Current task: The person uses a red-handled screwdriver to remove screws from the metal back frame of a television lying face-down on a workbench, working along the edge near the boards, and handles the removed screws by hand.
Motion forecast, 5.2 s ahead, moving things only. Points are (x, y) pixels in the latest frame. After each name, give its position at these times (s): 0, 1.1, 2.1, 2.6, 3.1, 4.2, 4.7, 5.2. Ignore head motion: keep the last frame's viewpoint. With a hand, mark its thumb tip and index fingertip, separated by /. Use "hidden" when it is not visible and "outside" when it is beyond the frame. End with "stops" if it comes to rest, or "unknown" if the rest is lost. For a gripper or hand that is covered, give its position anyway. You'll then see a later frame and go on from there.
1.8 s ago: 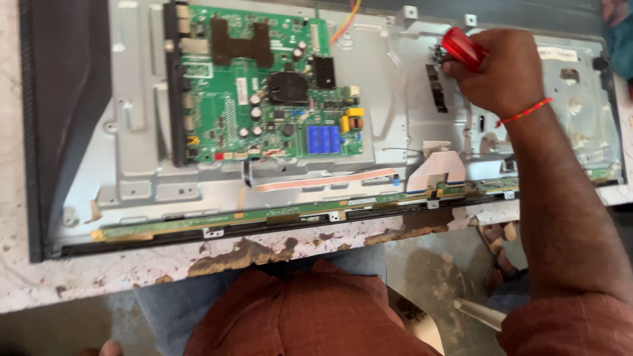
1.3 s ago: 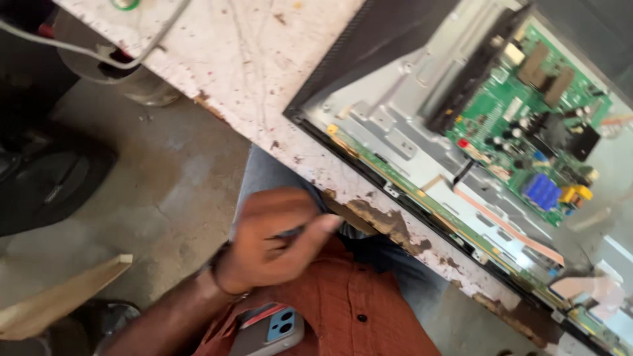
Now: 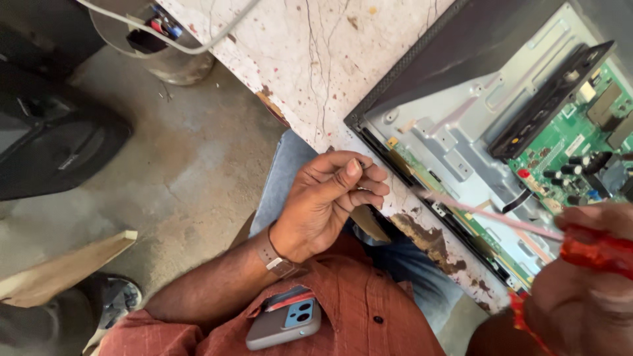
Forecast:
red-handled screwdriver: (584, 245) (531, 214) (526, 125) (465, 71) (466, 75) (431, 102) (412, 99) (415, 93)
small metal screw: (360, 164) (382, 149) (382, 109) (379, 104) (386, 108) hidden hidden hidden
left hand: (350, 165)/(366, 163) (368, 151)/(386, 147) (396, 148)/(369, 106) (392, 142)/(371, 108) (392, 135)/(384, 93) (387, 119)/(387, 108) (354, 119)/(380, 108) (371, 148)/(367, 106)
right hand: (551, 245)/(596, 228) (507, 202)/outside (499, 126)/outside (429, 98)/outside (437, 108)/(488, 19) (417, 130)/(445, 94) (420, 127)/(428, 104) (407, 125)/(438, 100)

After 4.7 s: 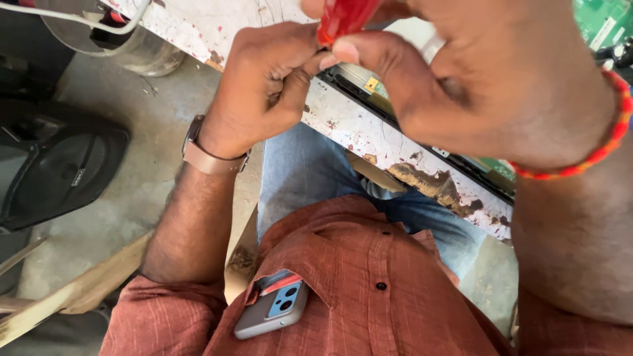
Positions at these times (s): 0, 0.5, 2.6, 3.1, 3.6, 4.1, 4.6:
red-handled screwdriver: (343, 18) (344, 8) hidden hidden hidden hidden (302, 35)
left hand: (307, 67)/(332, 46) (340, 99)/(323, 49) (337, 102)/(320, 60) (328, 95)/(306, 56) (318, 91)/(297, 59) (300, 84)/(282, 51) (277, 93)/(257, 53)
right hand: (362, 53)/(367, 20) (347, 55)/(375, 10) unknown

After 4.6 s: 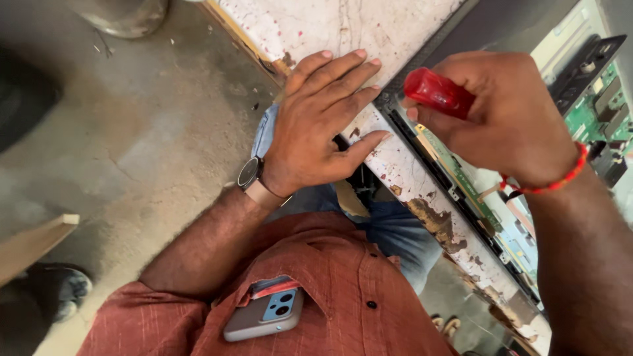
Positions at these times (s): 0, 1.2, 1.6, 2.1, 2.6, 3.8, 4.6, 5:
red-handled screwdriver: (435, 93) (400, 96) (405, 96) (608, 177) (545, 167) (546, 161) (568, 214) (570, 210)
small metal screw: hidden hidden hidden hidden (421, 122) (426, 117) (460, 165) (465, 164)
left hand: (383, 134)/(375, 92) (376, 132)/(368, 99) (376, 133)/(373, 94) (382, 133)/(385, 114) (390, 132)/(392, 113) (388, 123)/(393, 112) (392, 121)/(402, 110) (393, 123)/(406, 110)
right hand: (418, 117)/(423, 108) (402, 116)/(405, 104) (392, 116)/(397, 94) (593, 184)/(589, 160) (555, 180)/(589, 156) (543, 161)/(563, 140) (564, 218)/(590, 203) (562, 210)/(597, 196)

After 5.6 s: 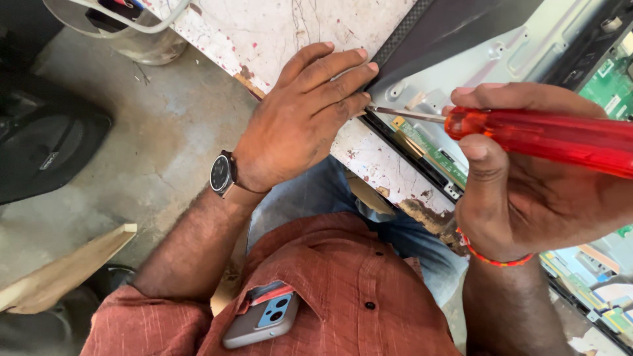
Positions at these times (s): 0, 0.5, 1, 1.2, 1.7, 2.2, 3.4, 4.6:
red-handled screwdriver: (514, 131) (493, 123) (457, 96) (436, 90) (411, 94) (400, 105) (432, 121) (435, 98)
small metal screw: (371, 107) (365, 106) (355, 105) (354, 107) (351, 111) hidden hidden hidden
left hand: (346, 116)/(363, 99) (342, 112)/(356, 96) (351, 125)/(356, 104) (362, 117)/(368, 107) (373, 132)/(370, 114) (370, 120)/(374, 108) (364, 146)/(366, 84) (363, 139)/(353, 91)
right hand: (475, 125)/(546, 96) (453, 114)/(528, 86) (407, 107)/(435, 91) (408, 114)/(432, 92) (409, 125)/(427, 101) (405, 135)/(422, 108) (410, 149)/(438, 107) (402, 148)/(442, 108)

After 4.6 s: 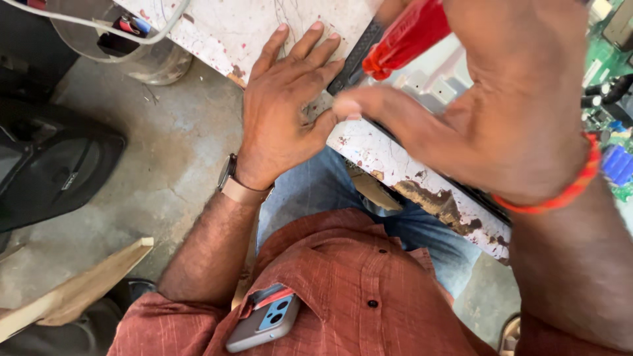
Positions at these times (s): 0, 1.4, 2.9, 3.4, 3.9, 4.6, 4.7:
red-handled screwdriver: (405, 40) (590, 109) outside hidden hidden (547, 263) (533, 255)
left hand: (354, 113)/(340, 65) (366, 133)/(351, 88) unknown
right hand: (380, 96)/(414, 49) (579, 143)/(597, 122) outside unknown

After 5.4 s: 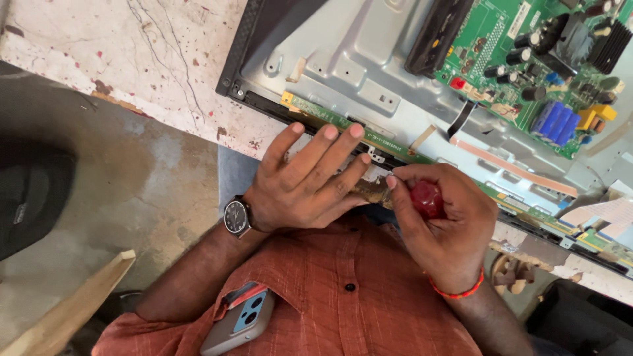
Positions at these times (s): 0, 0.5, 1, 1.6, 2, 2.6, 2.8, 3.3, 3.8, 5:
red-handled screwdriver: (425, 198) (416, 183) (409, 177) (400, 172) (405, 178) (555, 254) (606, 270) (543, 214) (532, 199) (501, 210)
small metal screw: hidden (378, 156) (372, 149) (364, 143) (368, 150) (377, 159) (380, 163) stops
left hand: (359, 193)/(360, 155) (352, 192)/(354, 148) (346, 182)/(353, 143) (339, 178)/(347, 139) (343, 180)/(348, 151) (370, 171)/(361, 160) (374, 169)/(363, 163) (377, 169)/(368, 164) stops
right hand: (397, 179)/(404, 174) (384, 165)/(392, 157) (378, 159)/(384, 153) (370, 155)/(376, 147) (375, 165)/(384, 152) (510, 242)/(555, 197) (584, 274)/outside (539, 228)/(617, 210) (531, 210)/outside (454, 211)/(582, 186)

